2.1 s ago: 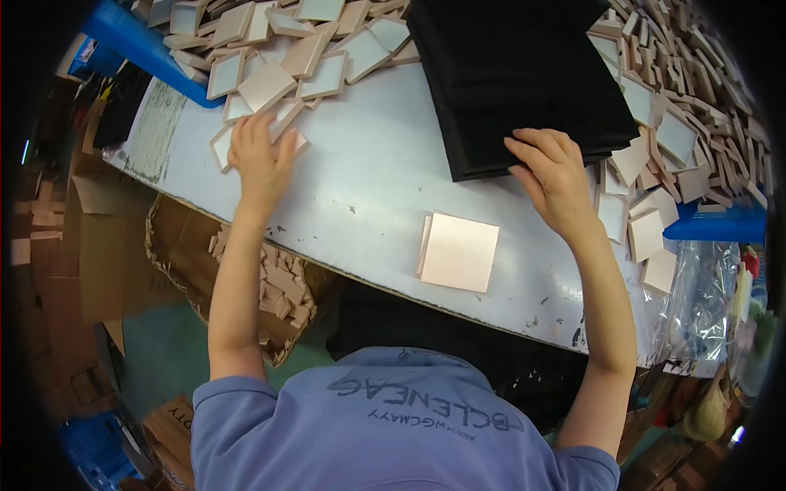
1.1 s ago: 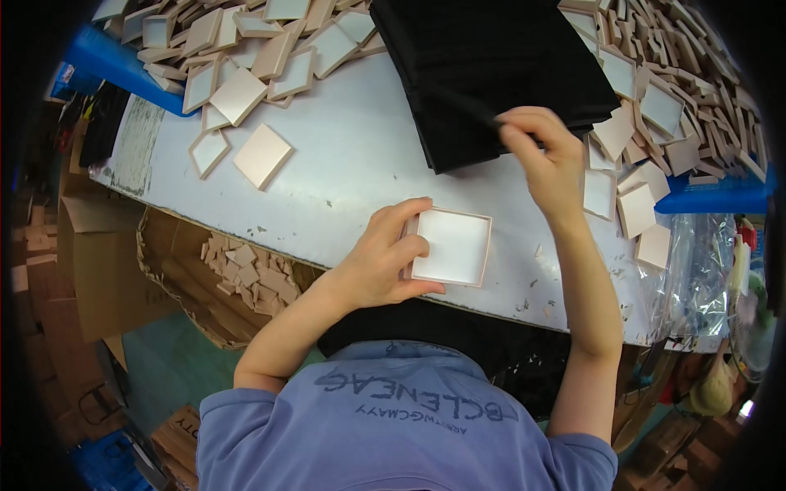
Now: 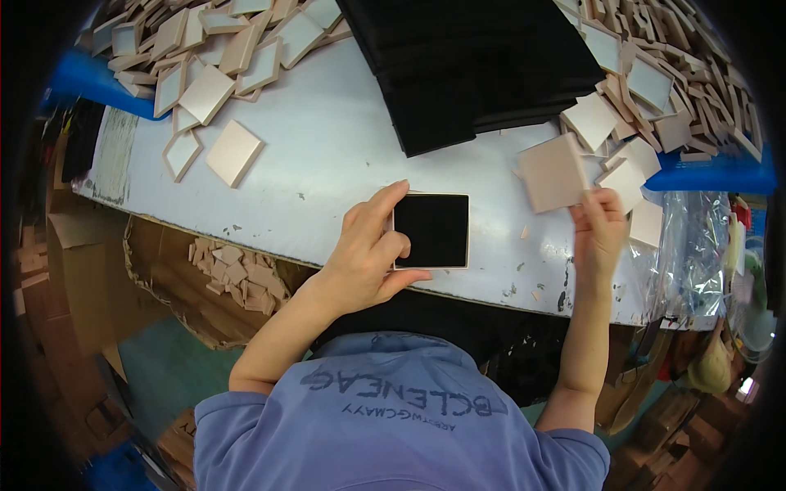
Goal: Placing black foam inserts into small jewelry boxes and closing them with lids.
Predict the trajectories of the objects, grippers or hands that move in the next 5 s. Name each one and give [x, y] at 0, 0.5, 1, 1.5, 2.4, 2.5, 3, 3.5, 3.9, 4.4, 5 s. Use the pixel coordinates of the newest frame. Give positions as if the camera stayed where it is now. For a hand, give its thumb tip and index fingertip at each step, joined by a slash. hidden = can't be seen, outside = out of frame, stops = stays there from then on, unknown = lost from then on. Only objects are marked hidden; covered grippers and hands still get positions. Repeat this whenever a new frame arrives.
pink box base: [430, 231] [430, 230] [424, 268] [386, 228] hidden hidden hidden hidden hidden hidden hidden
pink box base: [233, 152] [233, 152] [233, 152] [241, 143] [426, 230] [430, 232] [431, 225] [420, 273] [390, 235] hidden hidden
pink box base: [182, 153] [182, 153] [182, 153] [182, 153] [182, 153] [182, 153] [182, 153] [182, 153] [182, 153] [182, 153] [328, 203]
pink box lid: [554, 173] [526, 177] [424, 232] [431, 227] hidden hidden hidden hidden hidden [180, 276] hidden
pink box lid: [589, 120] [589, 120] [589, 120] [589, 120] [589, 120] [589, 120] [525, 170] [427, 232] [422, 232] [187, 271] hidden
closed pink jewelry box: [418, 225] [418, 225] [418, 225] [418, 225] hidden hidden hidden hidden [387, 236] [175, 283] hidden
closed pink jewelry box: [367, 225] [367, 225] [367, 225] [367, 225] hidden hidden hidden hidden [381, 240] [171, 289] hidden
left hand: [423, 278]/[404, 246] [419, 274]/[429, 209] [414, 270]/[423, 198] [270, 150]/[235, 111] [424, 279]/[424, 199] [427, 281]/[433, 205] [420, 273]/[446, 238] [424, 274]/[442, 212] [402, 255]/[420, 217] [206, 264]/[169, 291] [336, 233]/[326, 208]
right hand: [578, 196]/[583, 201] [527, 214]/[529, 160] [427, 277]/[417, 222] [451, 147]/[449, 122] [489, 225]/[492, 212] [562, 146]/[579, 130] [516, 215]/[556, 154] [440, 282]/[426, 238] [444, 281]/[428, 219] [454, 140]/[448, 116] [511, 176]/[507, 158]

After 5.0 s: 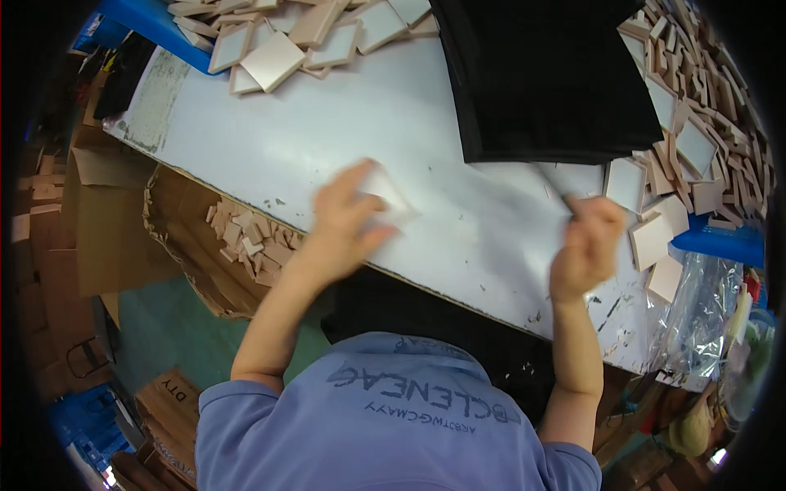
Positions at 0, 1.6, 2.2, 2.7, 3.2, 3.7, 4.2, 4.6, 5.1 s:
pink box base: [383, 199] [458, 250] [451, 248] [447, 273] hidden hidden hidden hidden hidden
pink box base: [273, 60] [273, 60] [273, 60] [273, 60] [285, 54] [317, 66] [464, 254] [462, 247] [463, 244]
black foam insert: [555, 188] [458, 249] [453, 247] hidden hidden hidden hidden hidden hidden
black foam insert: hidden hidden hidden hidden hidden [485, 140] [492, 142] [462, 243] [460, 244]
pink box lid: [625, 183] [546, 223] [552, 221] [453, 246] [454, 243] [454, 243] [454, 243] hidden hidden
small stack of black foam squares: hidden hidden hidden hidden [492, 135] [488, 143] [488, 151] stops
left hand: [380, 229]/[376, 203] [445, 285]/[454, 224] [438, 281]/[440, 223] [436, 277]/[451, 216] [310, 73]/[285, 38] [336, 104]/[312, 31] [443, 284]/[458, 239] [447, 285]/[439, 184] [441, 283]/[469, 226]
right hand: [565, 213]/[567, 196] [550, 236]/[578, 205] [526, 255]/[566, 204] [455, 289]/[445, 245] [494, 164]/[497, 112] [496, 170]/[490, 134] [515, 156]/[512, 134] [467, 283]/[463, 268] [633, 231]/[663, 214]

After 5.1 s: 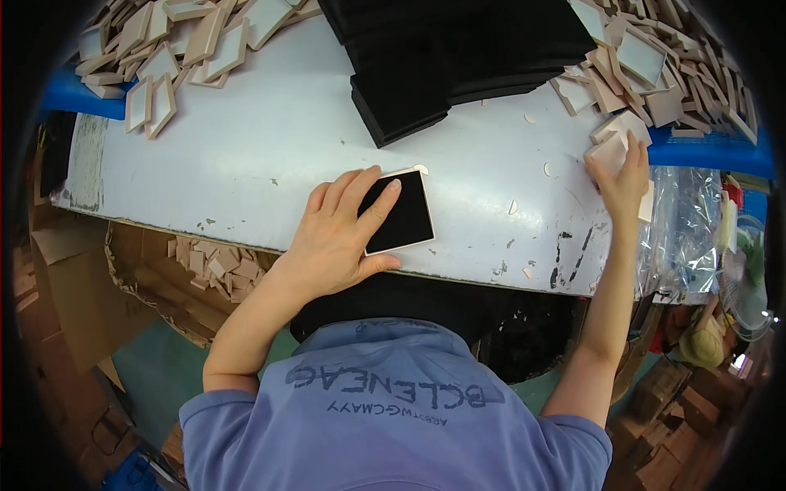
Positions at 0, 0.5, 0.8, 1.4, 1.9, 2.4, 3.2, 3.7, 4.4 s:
pink box base: [395, 211] [390, 212] [389, 212] [396, 249] hidden hidden hidden hidden hidden
pink box base: [226, 50] [226, 50] [226, 50] [226, 50] [231, 47] [398, 210] [400, 213] [389, 215] hidden
black foam insert: hidden hidden hidden hidden [397, 100] [402, 73] [403, 212] [383, 215] hidden
pink box lid: [608, 156] [522, 166] [516, 165] [403, 213] [396, 210] hidden hidden hidden hidden
pink box lid: [626, 128] [626, 128] [626, 128] [626, 128] [626, 128] [626, 128] [617, 135] [431, 191] [400, 210]
left hand: [391, 257]/[401, 190] [391, 252]/[415, 215] [389, 252]/[404, 204] [392, 255]/[399, 182] [261, 60]/[239, 55] [387, 250]/[366, 244] [394, 256]/[414, 221] [393, 255]/[385, 199] [329, 175]/[299, 110]
right hand: [593, 156]/[623, 133] [524, 188]/[538, 135] [537, 186]/[520, 131] [423, 260]/[400, 208] [426, 128]/[416, 96] [447, 98]/[440, 87] [599, 142]/[621, 117] [453, 225]/[442, 159] [428, 236]/[420, 167]

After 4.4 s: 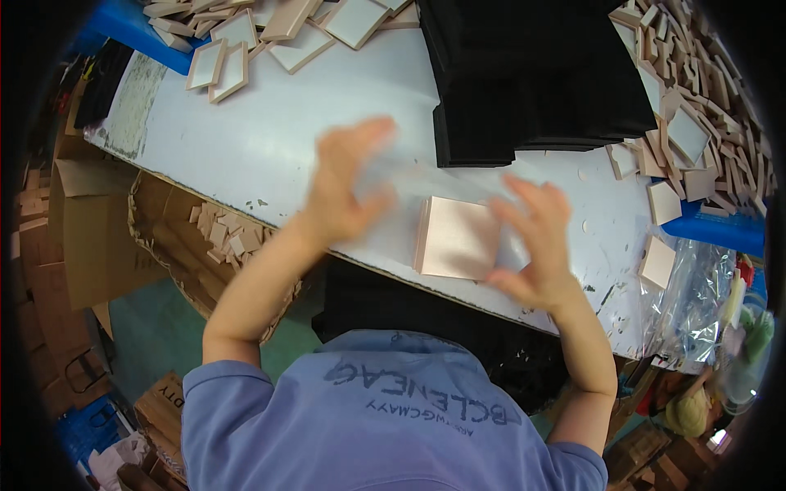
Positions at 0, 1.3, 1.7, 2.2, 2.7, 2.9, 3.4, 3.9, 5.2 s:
pink box base: [301, 47] [465, 251] [470, 248] [467, 245] [468, 245] [468, 246] [465, 253] [451, 291] hidden
pink box base: [205, 64] [205, 64] [205, 64] [205, 64] [205, 64] [205, 64] [205, 64] [205, 64] [461, 260]
black foam insert: hidden [493, 181] [467, 243] [463, 243] [464, 242] [463, 242] [458, 248] hidden hidden
black foam insert: hidden hidden [501, 182] [501, 182] [501, 182] [501, 182] [501, 182] [501, 182] [509, 244]
pink box lid: [623, 160] [623, 160] [623, 160] [621, 157] [612, 197] [597, 212] [529, 246] [457, 252] [465, 293]
left hand: [398, 189]/[383, 119] [451, 288]/[440, 223] [450, 291]/[450, 206] [445, 287]/[474, 241] [439, 285]/[473, 218] [443, 287]/[456, 222] [440, 286]/[447, 213] [433, 289]/[459, 225] [448, 293]/[445, 249]
right hand: [478, 267]/[488, 204] [509, 236]/[509, 212] [476, 290]/[472, 277] [623, 162]/[632, 161] [614, 220]/[615, 219] [629, 231]/[627, 224] [516, 285]/[547, 221] [454, 290]/[443, 254] [545, 258]/[539, 235]

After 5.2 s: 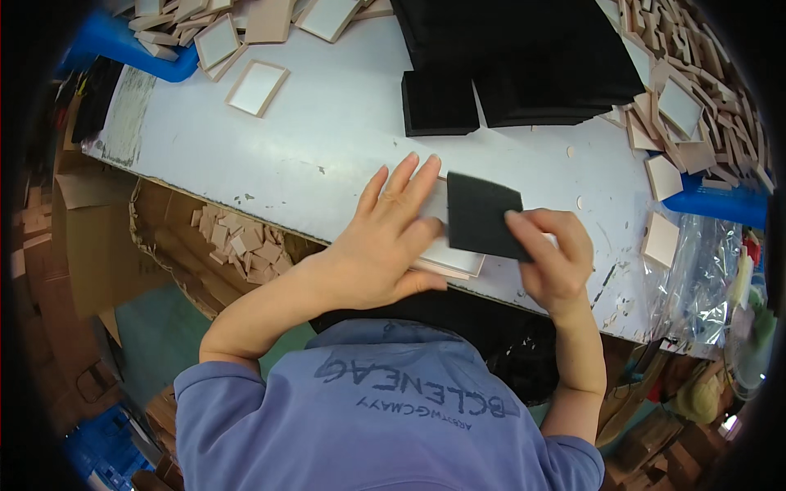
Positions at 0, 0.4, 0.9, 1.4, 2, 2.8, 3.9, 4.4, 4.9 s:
pink box base: [445, 239] [432, 226] [446, 228] [450, 231] [443, 236] hidden hidden hidden hidden
pink box base: [258, 88] [258, 88] [258, 88] [258, 88] [258, 88] [258, 88] [401, 229] [439, 224] [440, 219]
black foam insert: [486, 216] [453, 225] [459, 228] [467, 233] [429, 263] hidden hidden hidden hidden
black foam insert: hidden hidden hidden hidden hidden hidden [466, 85] [440, 221] [437, 218]
pink box lid: [660, 239] [660, 239] [660, 239] [649, 219] [460, 214] [408, 222] hidden hidden hidden
left hand: [435, 275]/[428, 229] [430, 274]/[420, 170] [428, 278]/[455, 208] [419, 274]/[482, 223] [432, 275]/[426, 189] [402, 267]/[390, 216] [399, 261]/[402, 188] [428, 260]/[428, 177] [423, 257]/[459, 237]
right hand: [535, 234]/[525, 210] [485, 227]/[489, 191] [603, 201]/[633, 184] [634, 221]/[669, 212] [457, 254]/[443, 187] [445, 261]/[457, 163] [500, 115]/[499, 103] [450, 266]/[444, 251] [637, 225]/[646, 222]

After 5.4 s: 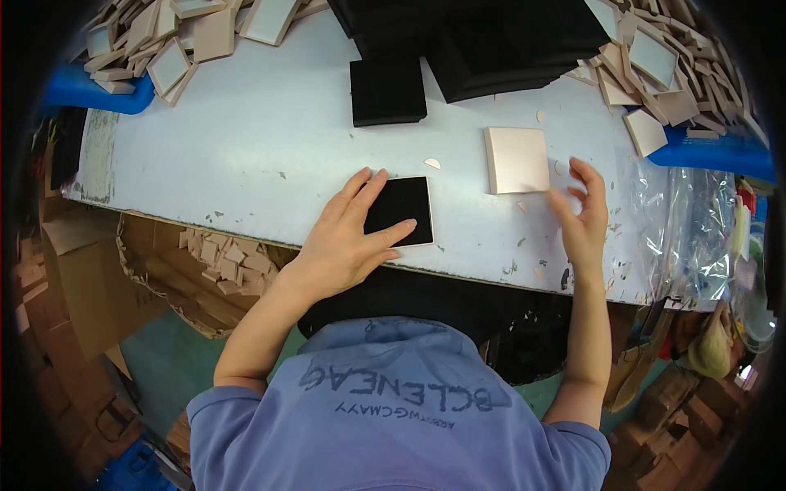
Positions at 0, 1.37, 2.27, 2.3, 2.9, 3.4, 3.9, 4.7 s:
pink box base: [269, 18] [293, 19] [423, 212] [422, 212] [407, 207] [390, 203] [402, 236] [410, 239]
black foam insert: hidden [394, 89] [425, 209] [423, 209] [409, 208] [393, 202] [405, 238] hidden
pink box lid: [645, 131] [645, 131] [645, 131] [645, 131] [639, 124] [553, 166] [404, 193] [398, 200]
left hand: [393, 254]/[416, 223] [304, 44]/[291, 39] [412, 257]/[404, 181] [411, 256]/[406, 181] [397, 248]/[420, 221] [381, 247]/[404, 222] [403, 246]/[395, 179] [402, 247]/[416, 175]
right hand: [547, 191]/[564, 160] [419, 124]/[407, 103] [446, 260]/[436, 241] [442, 260]/[431, 240] [632, 139]/[653, 122] [569, 192]/[565, 131] [443, 233]/[428, 149] [425, 251]/[411, 183]

